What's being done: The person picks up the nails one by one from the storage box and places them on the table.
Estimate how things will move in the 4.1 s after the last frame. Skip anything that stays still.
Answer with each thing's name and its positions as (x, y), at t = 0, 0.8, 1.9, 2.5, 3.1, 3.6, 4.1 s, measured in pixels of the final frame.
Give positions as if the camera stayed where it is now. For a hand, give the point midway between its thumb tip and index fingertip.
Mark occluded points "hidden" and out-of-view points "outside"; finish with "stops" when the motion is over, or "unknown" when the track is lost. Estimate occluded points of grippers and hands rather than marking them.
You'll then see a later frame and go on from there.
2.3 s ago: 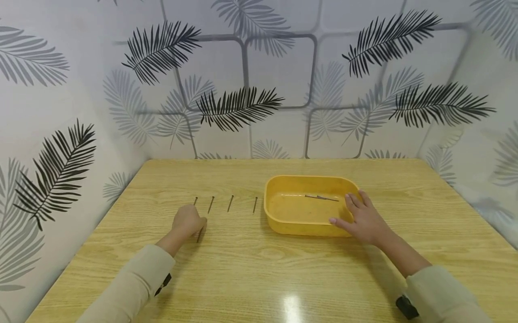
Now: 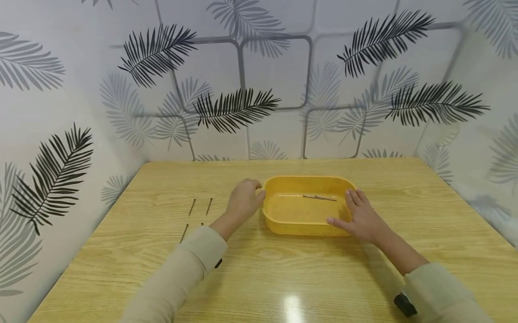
left hand: (264, 188) (291, 191) (308, 198) (313, 202) stops

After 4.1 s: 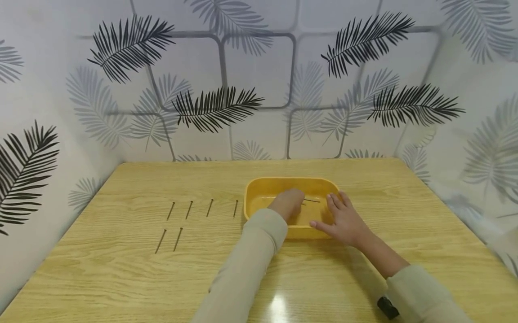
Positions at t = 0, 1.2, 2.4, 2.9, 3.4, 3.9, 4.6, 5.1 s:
long dark metal nail: hidden hidden hidden hidden (285, 199) (284, 195) (280, 192) (276, 191)

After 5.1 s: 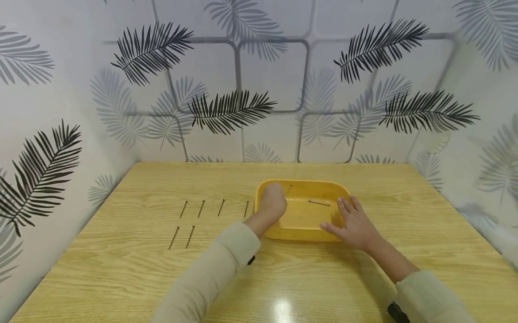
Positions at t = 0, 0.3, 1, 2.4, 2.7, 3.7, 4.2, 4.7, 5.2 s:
long dark metal nail: (287, 192) (284, 192) (270, 191) (234, 197) (229, 200) (215, 218) (213, 223) (212, 230) (213, 231)
left hand: (279, 197) (276, 199) (262, 199) (232, 204) (227, 207) (214, 221) (210, 227) (211, 231) (213, 233)

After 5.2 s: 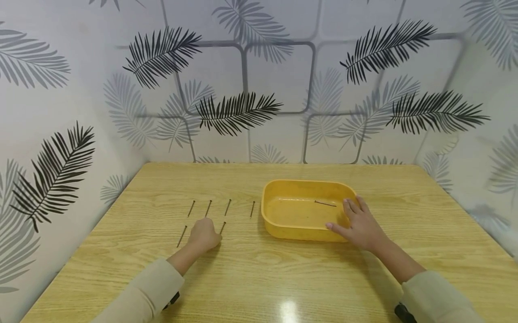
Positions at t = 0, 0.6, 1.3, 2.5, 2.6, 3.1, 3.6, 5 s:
left hand: (221, 232) (220, 234) (221, 230) (235, 211) (237, 210) (251, 204) (266, 202) (293, 201)

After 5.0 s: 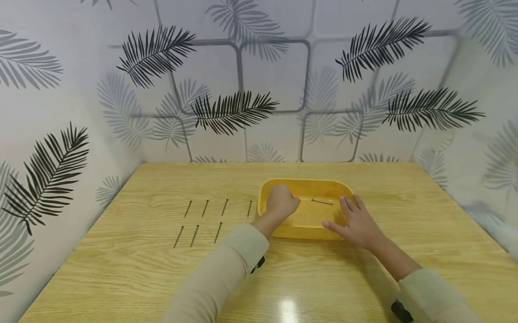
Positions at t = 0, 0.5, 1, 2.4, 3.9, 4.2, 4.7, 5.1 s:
left hand: (290, 200) (303, 202) (309, 203) (322, 212) (314, 210) (312, 209) (303, 203) (300, 202)

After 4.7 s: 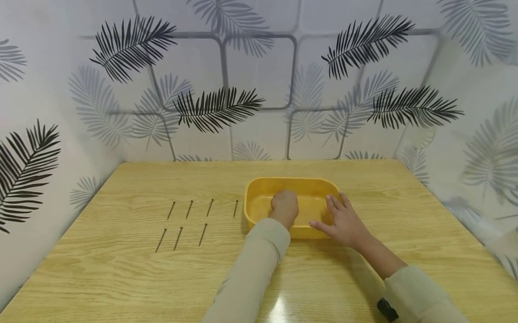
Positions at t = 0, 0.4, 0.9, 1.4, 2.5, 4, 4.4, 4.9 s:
long dark metal nail: hidden hidden hidden hidden (285, 187) (250, 181) (239, 186) (232, 199)
left hand: (290, 202) (287, 201) (283, 201) (282, 201) (278, 191) (246, 188) (235, 191) (232, 201)

